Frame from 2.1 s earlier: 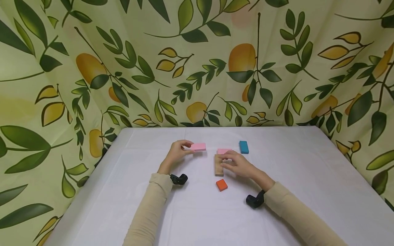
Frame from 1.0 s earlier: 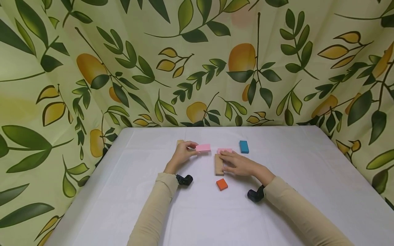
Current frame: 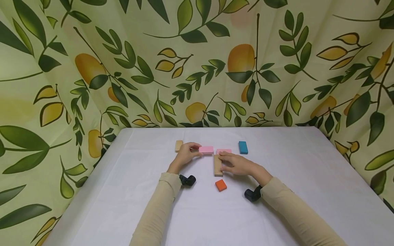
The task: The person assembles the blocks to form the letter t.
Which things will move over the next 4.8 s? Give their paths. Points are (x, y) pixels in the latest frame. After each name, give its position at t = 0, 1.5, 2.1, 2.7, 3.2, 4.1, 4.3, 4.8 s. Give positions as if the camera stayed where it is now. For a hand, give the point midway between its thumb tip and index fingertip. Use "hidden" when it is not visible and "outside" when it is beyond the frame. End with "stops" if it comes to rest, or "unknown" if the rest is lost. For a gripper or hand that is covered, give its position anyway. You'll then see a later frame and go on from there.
left hand: (204, 151) (207, 152) (208, 153) (208, 154) (208, 153) (199, 148) (197, 148) (190, 149)

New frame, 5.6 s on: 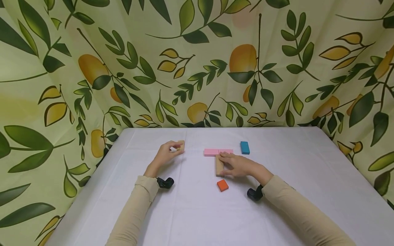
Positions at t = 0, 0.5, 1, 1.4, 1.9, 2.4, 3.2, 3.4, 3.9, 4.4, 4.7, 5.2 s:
short natural wood block: (181, 146) (181, 146) (180, 146) (180, 146) (180, 146) (180, 146) (181, 145) (182, 145) (184, 143) (186, 142) (188, 142) (191, 142)
left hand: (184, 149) (182, 148) (181, 148) (180, 147) (179, 147) (180, 147) (181, 147) (182, 146) (184, 144) (186, 144) (187, 143) (191, 143)

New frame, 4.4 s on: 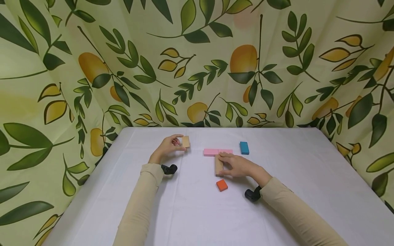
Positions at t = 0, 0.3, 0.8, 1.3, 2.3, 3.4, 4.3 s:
short natural wood block: (186, 142) (188, 142) (191, 141) (195, 142) (202, 142) (209, 141) (213, 142)
left hand: (186, 144) (187, 143) (191, 142) (195, 143) (202, 143) (209, 143) (213, 143)

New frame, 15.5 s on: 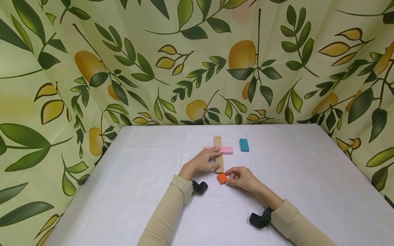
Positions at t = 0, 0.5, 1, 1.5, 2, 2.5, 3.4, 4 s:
right hand: (228, 181) (228, 181) (230, 174) (237, 160) (242, 151) (249, 147) stops

